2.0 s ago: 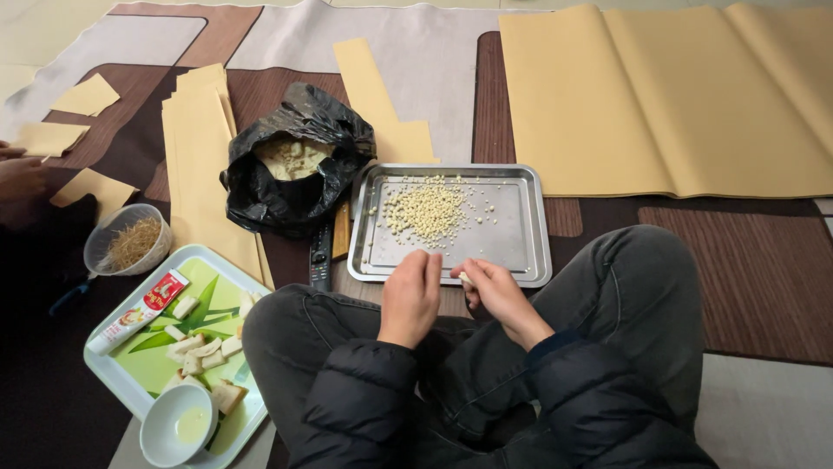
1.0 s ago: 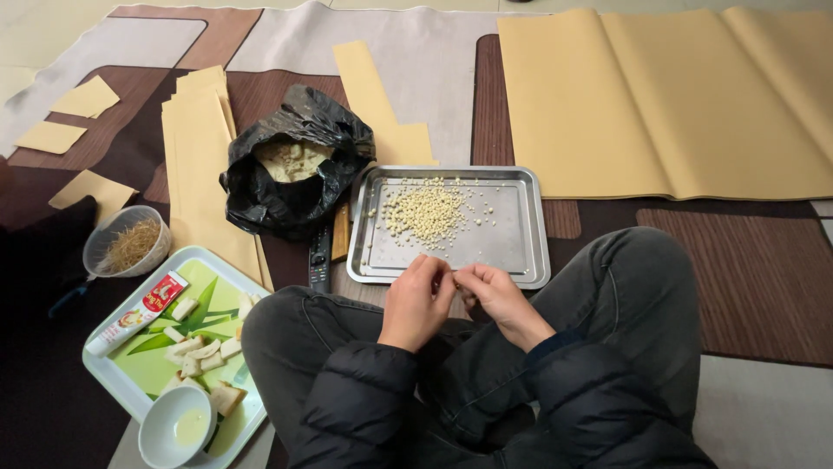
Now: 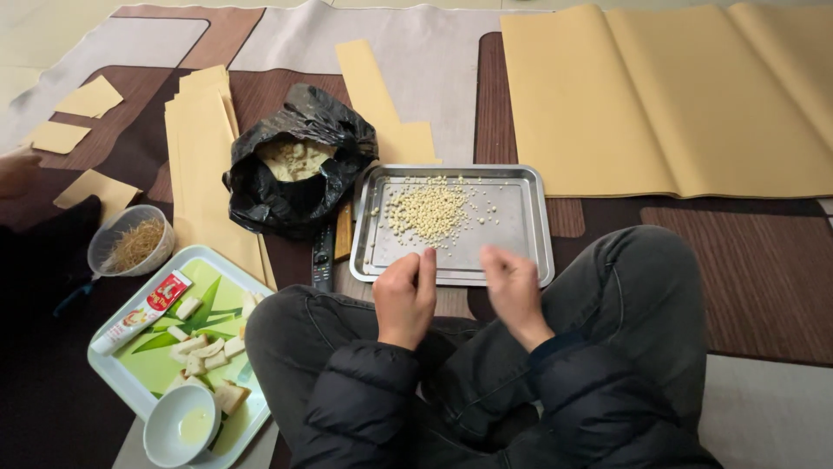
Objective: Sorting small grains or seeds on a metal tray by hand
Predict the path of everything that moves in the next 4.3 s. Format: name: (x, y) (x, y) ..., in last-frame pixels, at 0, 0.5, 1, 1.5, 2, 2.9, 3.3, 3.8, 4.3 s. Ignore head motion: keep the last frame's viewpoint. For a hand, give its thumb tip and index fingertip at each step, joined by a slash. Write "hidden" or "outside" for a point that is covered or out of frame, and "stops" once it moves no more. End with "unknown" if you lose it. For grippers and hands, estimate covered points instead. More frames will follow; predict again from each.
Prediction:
small pale dough lump: hidden hidden hidden (479, 260) (459, 279) (469, 282) (477, 280) (486, 277) hidden
left hand: (432, 252)/(419, 290) (414, 246)/(421, 250) (426, 261)/(425, 278) (425, 254)/(420, 237) (456, 286)/(457, 277) (451, 266)/(445, 281) (456, 274)/(456, 272) (436, 257)/(437, 264) (448, 258)/(436, 281)
right hand: (484, 250)/(485, 283) (510, 251)/(502, 263) (498, 258)/(495, 276) (455, 262)/(476, 221) (463, 276)/(452, 253) (463, 258)/(456, 278) (463, 267)/(463, 280) (471, 261)/(474, 276) (470, 261)/(468, 270)

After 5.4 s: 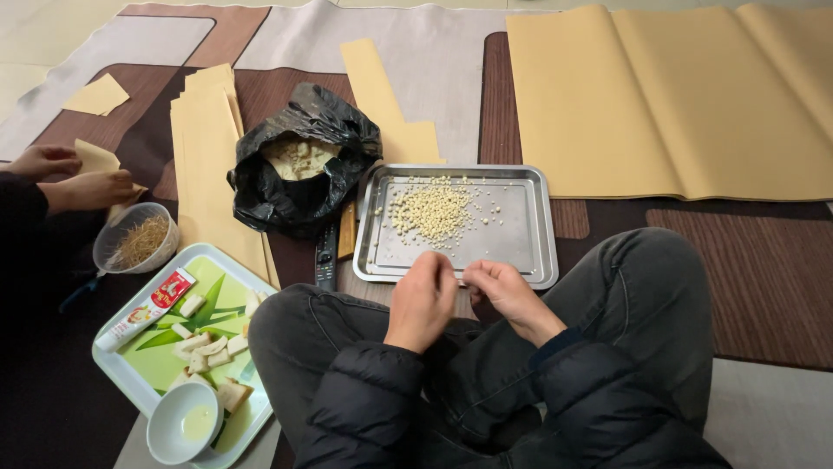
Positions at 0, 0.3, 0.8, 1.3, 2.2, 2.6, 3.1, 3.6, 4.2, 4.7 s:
small pale dough lump: hidden hidden hidden (494, 258) (472, 270) (464, 274) (479, 295) hidden hidden hidden
left hand: (448, 273)/(446, 272) (448, 263)/(438, 279) (441, 263)/(439, 266) (447, 265)/(430, 244) (454, 282)/(452, 281) (418, 257)/(417, 259) (453, 277)/(452, 277) (450, 276)/(450, 275) (450, 273)/(440, 287) (441, 265)/(425, 293)
right hand: (463, 271)/(465, 283) (475, 259)/(475, 277) (515, 251)/(506, 275) (477, 259)/(495, 230) (462, 279)/(453, 271) (467, 274)/(455, 269) (464, 268)/(455, 284) (461, 275)/(462, 286) (462, 278)/(459, 294) (466, 279)/(464, 289)

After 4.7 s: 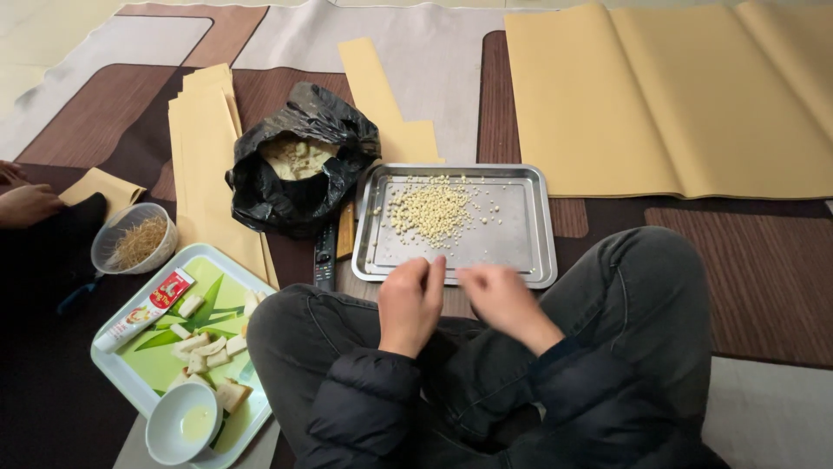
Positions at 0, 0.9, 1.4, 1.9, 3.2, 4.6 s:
left hand: (443, 262)/(427, 290) (461, 284)/(458, 282) (462, 282)/(459, 279) (442, 260)/(437, 278) (450, 269)/(442, 281) (465, 289)/(459, 291)
right hand: (467, 276)/(465, 286) (465, 267)/(451, 264) (464, 269)/(456, 270) (475, 277)/(462, 275) (465, 269)/(463, 284) (466, 299)/(460, 242)

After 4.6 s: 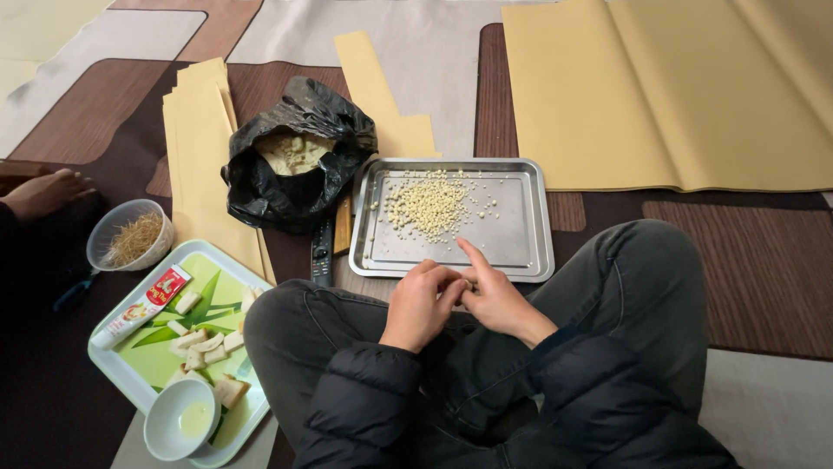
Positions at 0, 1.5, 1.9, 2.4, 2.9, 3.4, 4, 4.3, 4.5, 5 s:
left hand: (464, 286)/(458, 288) (445, 263)/(448, 261) (456, 272)/(460, 265) (455, 272)/(456, 271) (449, 266)/(445, 275) (450, 262)/(435, 290) (460, 276)/(461, 269) (442, 264)/(443, 262) (437, 258)/(434, 269) (444, 271)/(439, 278)
right hand: (465, 296)/(458, 239) (461, 265)/(451, 281) (461, 269)/(456, 272) (459, 269)/(456, 279) (477, 250)/(476, 275) (479, 249)/(477, 271) (461, 266)/(462, 277) (461, 266)/(465, 281) (466, 261)/(471, 283) (453, 285)/(461, 307)

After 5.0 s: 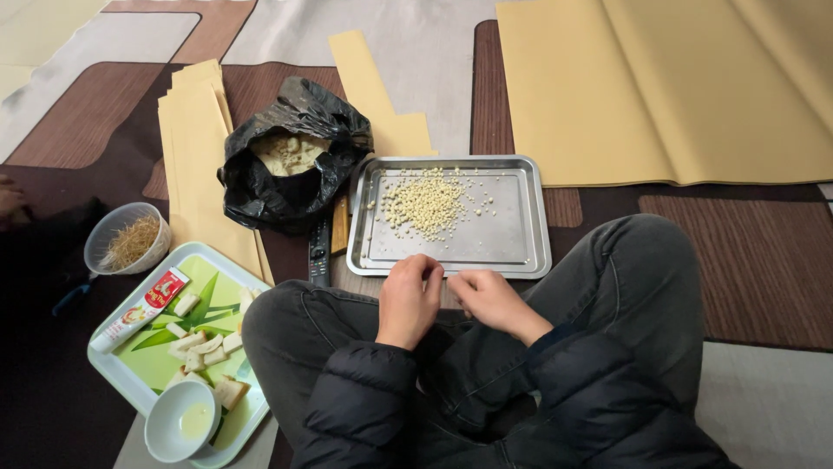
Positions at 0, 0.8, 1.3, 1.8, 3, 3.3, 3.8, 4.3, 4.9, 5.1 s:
left hand: (441, 269)/(436, 276) (444, 262)/(431, 285) (456, 273)/(457, 264) (453, 269)/(453, 275) (457, 269)/(459, 262) (449, 264)/(451, 264) (449, 263)/(444, 271) (449, 264)/(428, 237) (451, 270)/(452, 269) (429, 253)/(433, 264)
right hand: (451, 283)/(459, 305) (461, 274)/(471, 292) (469, 273)/(464, 243) (465, 277)/(454, 249) (464, 261)/(461, 268) (461, 264)/(464, 274) (467, 253)/(467, 265) (472, 252)/(471, 265) (459, 266)/(460, 276) (464, 258)/(464, 276)

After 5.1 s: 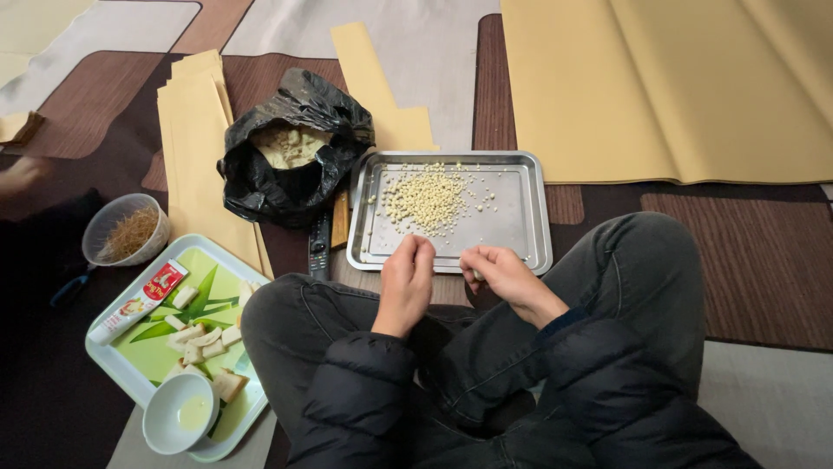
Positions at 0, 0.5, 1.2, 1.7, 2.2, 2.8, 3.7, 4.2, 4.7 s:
small pale dough lump: (476, 275) hidden hidden hidden hidden hidden (474, 273) (487, 247) (461, 262)
left hand: (429, 248)/(433, 259) (456, 263)/(446, 274) (455, 270)/(451, 243) (451, 265)/(453, 264) (436, 249)/(439, 261) (458, 265)/(444, 292) (445, 253)/(439, 269) (456, 273)/(443, 291) (459, 266)/(460, 257)
right hand: (464, 253)/(463, 272) (467, 246)/(468, 261) (464, 254)/(466, 264) (460, 259)/(461, 272) (470, 249)/(465, 265) (485, 233)/(480, 257) (466, 253)/(459, 262) (495, 230)/(475, 244) (465, 252)/(460, 264)

